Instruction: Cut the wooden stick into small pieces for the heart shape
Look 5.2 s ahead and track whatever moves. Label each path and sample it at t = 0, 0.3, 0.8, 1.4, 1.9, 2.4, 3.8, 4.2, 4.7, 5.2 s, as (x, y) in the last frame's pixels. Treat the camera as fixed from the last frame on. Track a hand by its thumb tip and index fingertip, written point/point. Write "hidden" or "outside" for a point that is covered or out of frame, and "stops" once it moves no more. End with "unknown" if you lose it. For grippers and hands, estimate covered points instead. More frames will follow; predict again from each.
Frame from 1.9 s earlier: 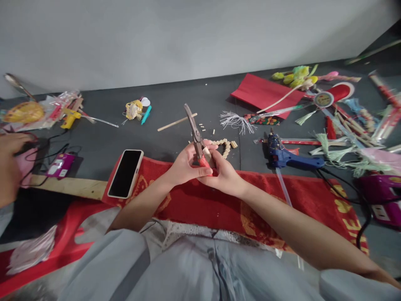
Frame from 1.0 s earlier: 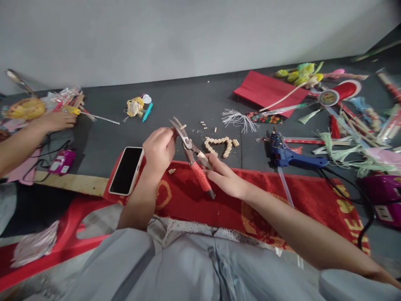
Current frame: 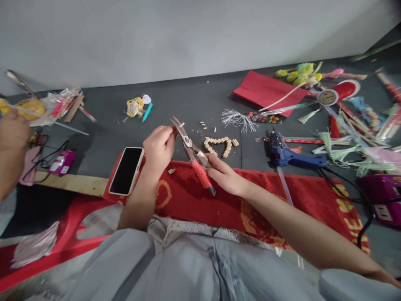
red-handled pruning shears: (190, 149) (191, 149) (191, 149) (198, 147) (199, 140) (198, 142) (201, 139) (192, 147) stops
thin wooden stick: (175, 128) (175, 128) (175, 129) (178, 128) (181, 121) (178, 124) (181, 121) (175, 127) stops
left hand: (173, 132)/(177, 135) (174, 131)/(179, 134) (173, 132)/(178, 135) (181, 136)/(178, 140) (213, 163)/(208, 153) (216, 176)/(213, 153) (188, 139)/(190, 135) (176, 136)/(177, 127) (172, 135)/(179, 139) (172, 134)/(179, 137)
right hand: (202, 169)/(201, 165) (202, 162)/(200, 166) (193, 178)/(204, 169) (196, 169)/(204, 168) (198, 171)/(199, 156) (196, 179)/(196, 158) (197, 170)/(202, 157) (205, 166)/(200, 164) (201, 168)/(200, 167) (202, 168)/(200, 166)

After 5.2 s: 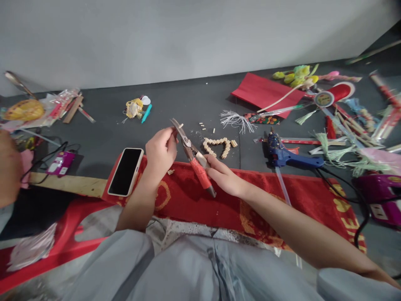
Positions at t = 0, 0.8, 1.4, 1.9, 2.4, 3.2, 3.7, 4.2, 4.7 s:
red-handled pruning shears: (190, 149) (190, 150) (190, 149) (190, 149) (190, 149) (190, 150) (195, 147) (202, 142) (200, 141)
thin wooden stick: (175, 130) (175, 130) (175, 130) (175, 130) (175, 130) (175, 130) (176, 130) (185, 119) (182, 120)
left hand: (172, 134)/(178, 138) (173, 135)/(177, 139) (173, 135)/(176, 141) (173, 134)/(174, 143) (173, 133)/(174, 144) (173, 135)/(175, 143) (169, 132)/(172, 130) (207, 153)/(204, 149) (215, 166)/(212, 148)
right hand: (201, 168)/(199, 167) (202, 166)/(201, 167) (203, 167)/(200, 167) (202, 162)/(202, 169) (192, 178)/(203, 169) (193, 176)/(206, 170) (195, 169)/(204, 168) unknown

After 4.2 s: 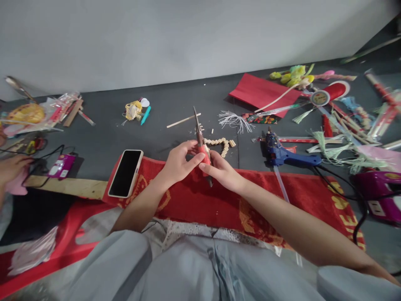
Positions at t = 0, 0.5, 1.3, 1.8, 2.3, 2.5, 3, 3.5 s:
red-handled pruning shears: (200, 142) (199, 142) (195, 144) (190, 144) (189, 151) (188, 153) (189, 153) (186, 152)
thin wooden stick: (184, 120) (181, 122) (177, 126) (174, 127) (172, 131) (171, 132) (172, 134) (169, 132)
left hand: (205, 153)/(203, 150) (213, 166)/(210, 148) (212, 168)/(208, 156) (172, 139)/(174, 134) (170, 137)/(172, 140) (169, 136)/(170, 144) (171, 136)/(167, 148) (168, 133)/(172, 143)

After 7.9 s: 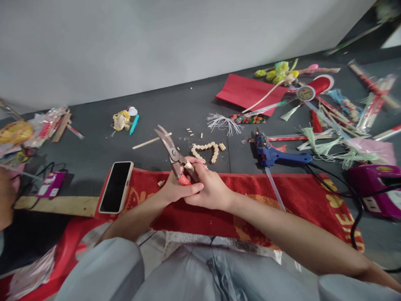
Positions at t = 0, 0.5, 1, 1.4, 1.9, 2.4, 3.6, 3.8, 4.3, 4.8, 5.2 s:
red-handled pruning shears: (177, 159) (175, 160) (176, 155) (183, 146) (176, 158) (176, 161) (175, 162) (175, 163) (175, 163) (189, 151) (185, 149)
thin wooden stick: (152, 141) (149, 145) (151, 140) (160, 128) (160, 139) (162, 141) (160, 143) (159, 143) (160, 143) (168, 129) (163, 129)
left hand: (204, 188)/(200, 165) (201, 188)/(198, 166) (198, 188)/(203, 158) (179, 167)/(175, 150) (157, 151)/(160, 140) (156, 151)/(161, 150) (152, 150)/(160, 155) (154, 149)/(159, 158) (155, 149)/(158, 159) (166, 149)/(169, 145) (199, 179)/(199, 156)

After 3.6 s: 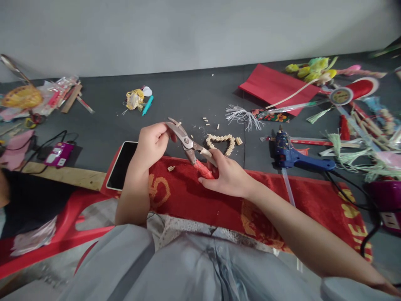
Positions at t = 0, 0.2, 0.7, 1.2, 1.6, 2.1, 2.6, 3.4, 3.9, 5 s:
red-handled pruning shears: (190, 148) (190, 148) (190, 148) (207, 137) (205, 135) (201, 136) (201, 136) (190, 147) stops
thin wooden stick: (178, 125) (178, 125) (178, 125) (189, 111) (185, 109) (179, 113) (181, 113) (171, 121) (176, 124) (178, 124)
left hand: (169, 132)/(176, 138) (171, 130)/(175, 141) (172, 130)/(173, 141) (186, 132)/(188, 129) (219, 167)/(217, 145) (220, 174)/(216, 154) (218, 168)/(217, 150) (168, 126)/(172, 131) (170, 129)/(173, 138) (172, 131)/(176, 138)
right hand: (201, 178)/(208, 162) (202, 178)/(206, 162) (200, 177)/(209, 165) (200, 164)/(211, 159) (199, 172)/(201, 154) (198, 174)/(199, 155) (199, 172)/(200, 151) (208, 171)/(205, 163) (206, 172)/(205, 164) (197, 174)/(206, 167)

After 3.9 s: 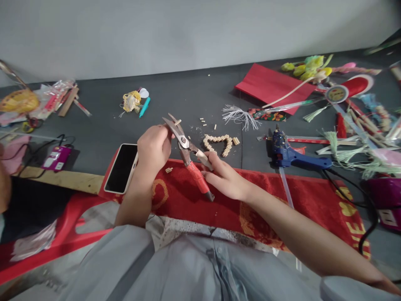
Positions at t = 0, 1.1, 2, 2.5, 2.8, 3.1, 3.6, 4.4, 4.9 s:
red-handled pruning shears: (187, 150) (188, 148) (188, 148) (190, 146) (203, 135) (199, 135) (200, 139) (193, 145) (191, 147)
thin wooden stick: (172, 126) (173, 126) (173, 127) (172, 128) (184, 111) (179, 115) (176, 118) (171, 125) (166, 128)
left hand: (166, 131)/(169, 140) (168, 133)/(172, 140) (169, 134)/(172, 140) (170, 129)/(171, 127) (197, 147)/(194, 148) (210, 166)/(212, 150) (212, 185)/(216, 148) (216, 174)/(213, 153) (214, 174)/(212, 155)
right hand: (203, 174)/(202, 166) (194, 176)/(202, 168) (192, 179)/(204, 169) (194, 174)/(205, 169) (201, 164)/(204, 156) (197, 175)/(199, 151) (195, 183)/(197, 157) (192, 184)/(196, 160) (195, 184)/(195, 154)

